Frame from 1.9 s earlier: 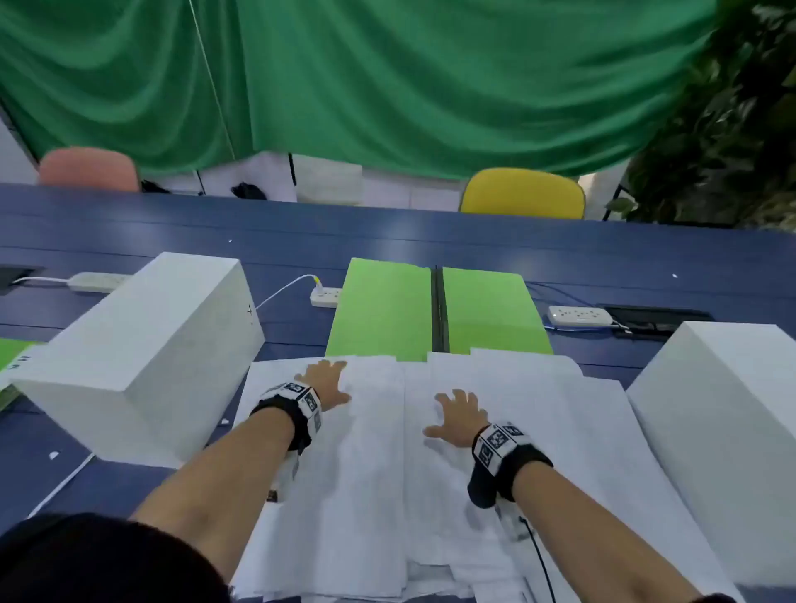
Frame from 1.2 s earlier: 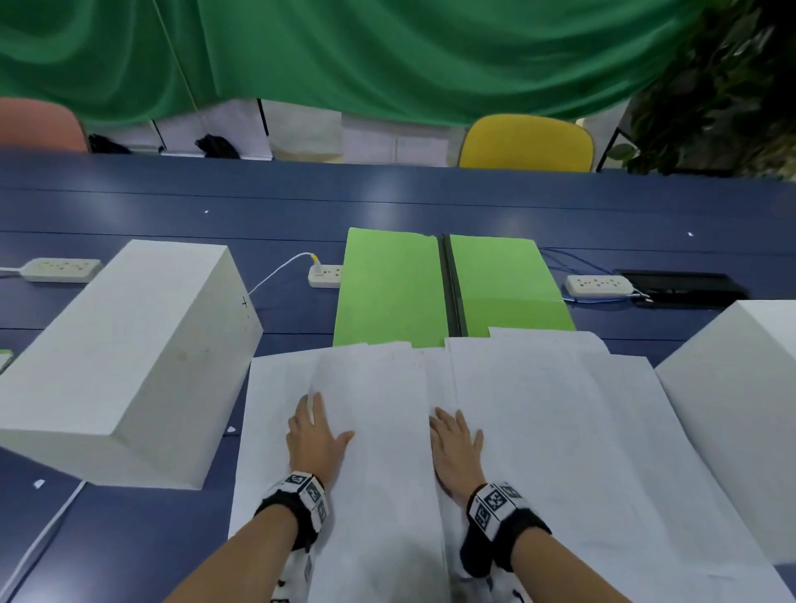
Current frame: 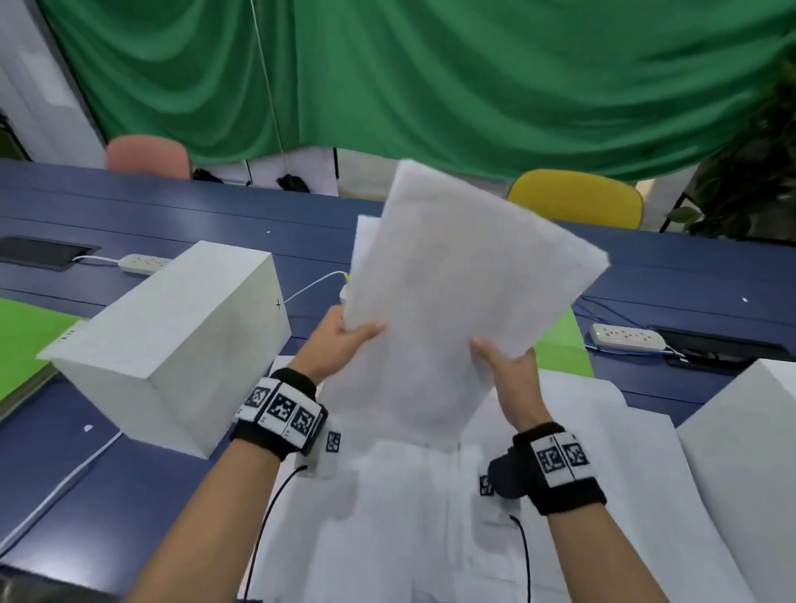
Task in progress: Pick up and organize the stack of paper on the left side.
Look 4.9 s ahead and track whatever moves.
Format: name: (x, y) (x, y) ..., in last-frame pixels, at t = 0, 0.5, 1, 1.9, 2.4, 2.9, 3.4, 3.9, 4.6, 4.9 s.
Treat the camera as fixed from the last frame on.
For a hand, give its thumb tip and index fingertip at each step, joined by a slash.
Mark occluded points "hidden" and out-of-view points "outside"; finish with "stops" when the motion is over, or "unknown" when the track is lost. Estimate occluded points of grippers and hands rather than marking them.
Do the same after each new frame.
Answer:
stack of white paper sheets: (442, 298) (404, 355) (393, 463) (394, 463) (386, 458) (373, 462) (392, 450) stops
left hand: (386, 326)/(392, 317) (367, 332)/(367, 324) (313, 420)/(303, 416) (329, 408)/(322, 407) (308, 421)/(311, 415) (308, 418)/(312, 410) (320, 415)/(312, 408) (315, 418)/(316, 397) (317, 419)/(316, 402) (317, 415)/(314, 390)
right hand: (469, 341)/(483, 321) (448, 363)/(444, 358) (440, 445)/(442, 443) (439, 445)/(443, 443) (435, 439)/(440, 438) (419, 446)/(424, 439) (446, 437)/(446, 431) stops

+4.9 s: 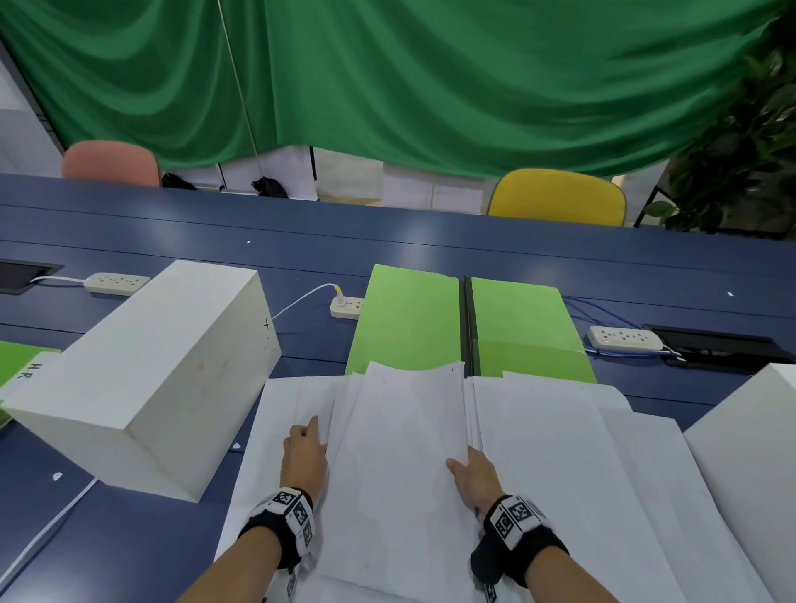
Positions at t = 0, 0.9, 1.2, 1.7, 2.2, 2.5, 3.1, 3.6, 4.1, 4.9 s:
stack of white paper sheets: (400, 475) (400, 476) (400, 477) (382, 478) (416, 465) (399, 477) (419, 460) (378, 400) (389, 394) (381, 494)
left hand: (316, 443)/(310, 415) (319, 451)/(310, 427) (321, 443)/(323, 433) (332, 445)/(312, 421) (296, 443)/(290, 433) (298, 443)/(296, 427) (325, 421)/(335, 427) (328, 389)/(331, 380) (336, 350)/(332, 332) (310, 472)/(295, 459)
right hand: (450, 458)/(453, 451) (450, 456)/(453, 450) (450, 457)/(453, 452) (423, 471)/(433, 466) (468, 460)/(468, 456) (451, 460)/(450, 456) (479, 458)/(478, 456) (425, 404)/(445, 389) (428, 370)/(433, 351) (432, 472)/(432, 467)

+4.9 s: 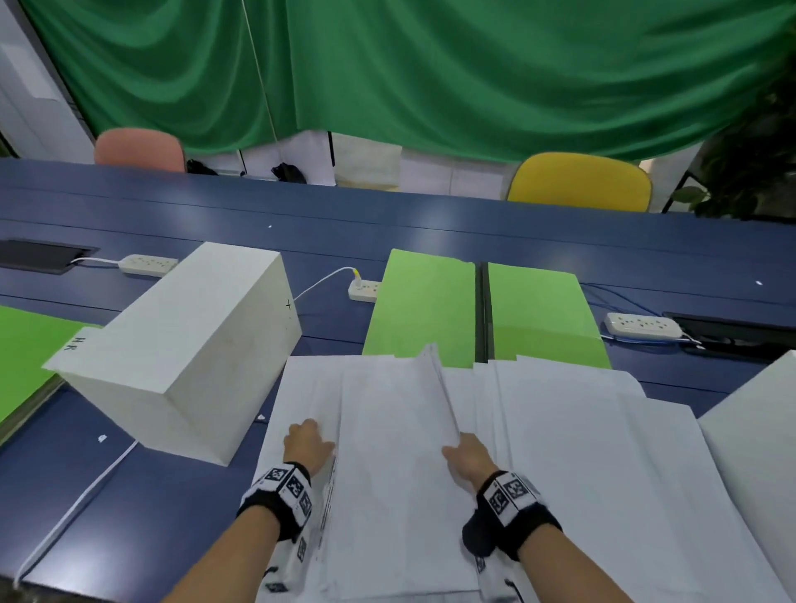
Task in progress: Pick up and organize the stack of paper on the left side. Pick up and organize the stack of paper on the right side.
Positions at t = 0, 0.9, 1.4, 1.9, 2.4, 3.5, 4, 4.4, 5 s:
stack of white paper sheets: (396, 466) (396, 471) (400, 466) (381, 465) (338, 315) (369, 346) (447, 328) (581, 479) (600, 485)
left hand: (329, 443)/(315, 431) (326, 422)/(322, 420) (326, 422)/(292, 399) (345, 426)/(334, 419) (278, 312)/(280, 305) (328, 343)/(319, 323) (350, 320)/(347, 307) (494, 424)/(494, 417) (560, 464)/(542, 426)
right hand: (445, 447)/(445, 443) (445, 449)/(449, 450) (437, 444)/(455, 448) (429, 443)/(427, 441) (393, 358)/(404, 336) (405, 373)/(411, 355) (492, 357)/(489, 355) (654, 486)/(658, 487) (650, 493)/(651, 473)

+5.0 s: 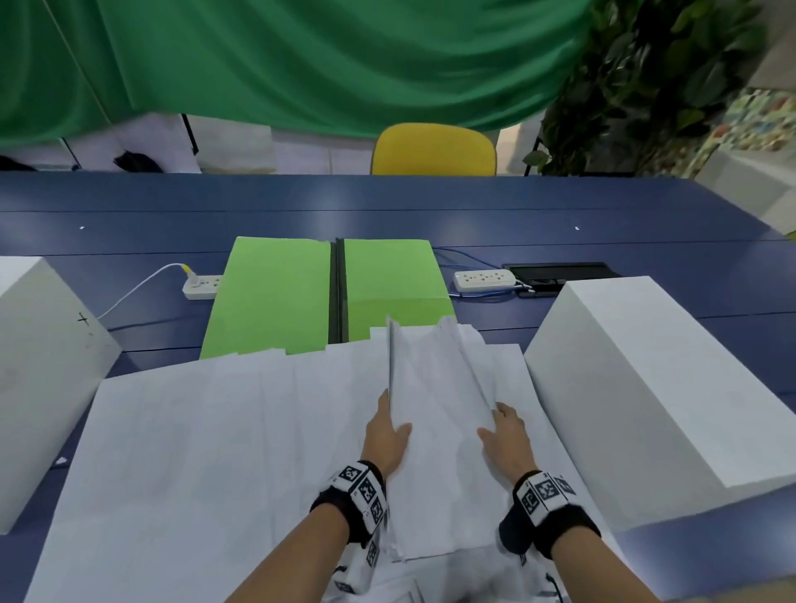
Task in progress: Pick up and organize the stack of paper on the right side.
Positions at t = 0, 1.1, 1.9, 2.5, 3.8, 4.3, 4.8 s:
stack of white paper sheets: (442, 435) (437, 371) (440, 438) (434, 342) (403, 442) (398, 434) (422, 254)
left hand: (402, 426)/(387, 392) (329, 355)/(339, 353) (387, 407)/(375, 402) (387, 343)/(391, 344) (326, 434)/(325, 438) (363, 427)/(334, 407) (349, 309)/(342, 289)
right hand: (483, 431)/(486, 412) (488, 356)/(483, 352) (482, 410)/(500, 404) (476, 347)/(474, 334) (448, 412)/(447, 408) (435, 404)/(435, 390) (469, 292)/(466, 279)

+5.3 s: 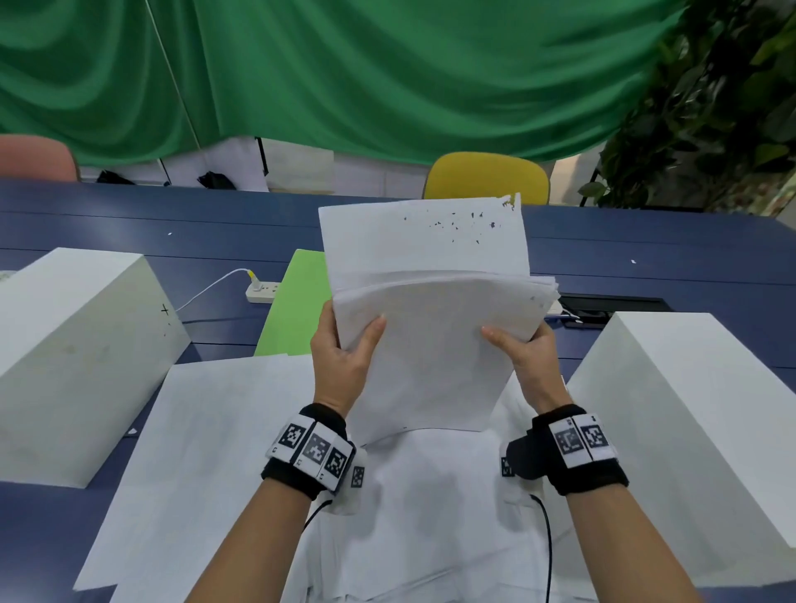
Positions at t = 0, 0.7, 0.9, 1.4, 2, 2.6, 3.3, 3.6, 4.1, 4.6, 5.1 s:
stack of white paper sheets: (430, 329) (433, 327) (427, 340) (415, 463) (426, 459) (408, 457) (411, 454) (401, 317) (376, 330) (413, 369) (429, 451)
left hand: (384, 318)/(360, 296) (382, 313)/(376, 301) (376, 330)/(372, 313) (330, 444)/(330, 450) (355, 434)/(347, 438) (331, 430)/(323, 418) (371, 421)/(349, 400) (345, 320)/(341, 294) (333, 307)/(331, 295) (316, 372)/(323, 379) (357, 435)/(348, 420)
right hand: (479, 331)/(490, 310) (472, 336)/(472, 328) (464, 355)/(459, 349) (463, 437)/(463, 436) (475, 433)/(474, 434) (460, 425)/(461, 422) (444, 414)/(451, 405) (430, 334)/(436, 322) (414, 322)/(418, 312) (456, 353)/(451, 348) (475, 422)/(479, 424)

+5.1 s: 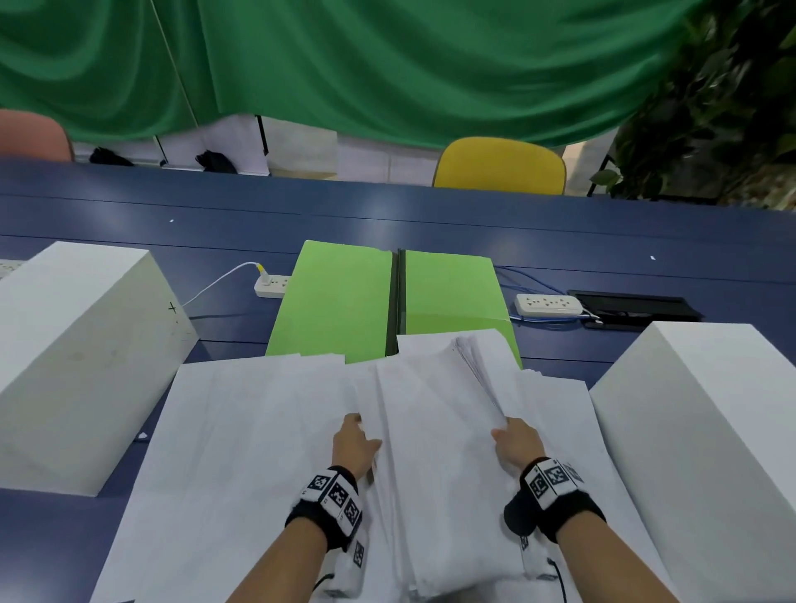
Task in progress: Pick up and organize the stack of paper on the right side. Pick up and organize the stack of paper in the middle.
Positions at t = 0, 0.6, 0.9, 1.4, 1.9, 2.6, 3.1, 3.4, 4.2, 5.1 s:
stack of white paper sheets: (448, 458) (446, 453) (443, 453) (444, 454) (435, 453) (434, 321) (440, 423) (444, 454) (439, 457) (401, 344)
left hand: (376, 442)/(366, 425) (338, 424)/(336, 410) (347, 422)/(338, 414) (361, 423)/(357, 422) (381, 407)/(363, 399) (377, 307)/(377, 299) (346, 409)/(328, 407) (350, 421)/(343, 408) (349, 404)/(337, 404) (351, 307)/(351, 292)
right hand: (497, 429)/(500, 430) (489, 429)/(493, 430) (487, 432)/(490, 432) (487, 431)/(490, 432) (469, 425)/(470, 429) (477, 321)/(491, 302) (484, 399)/(483, 403) (481, 424)/(485, 430) (475, 423)/(478, 426) (440, 339)/(447, 327)

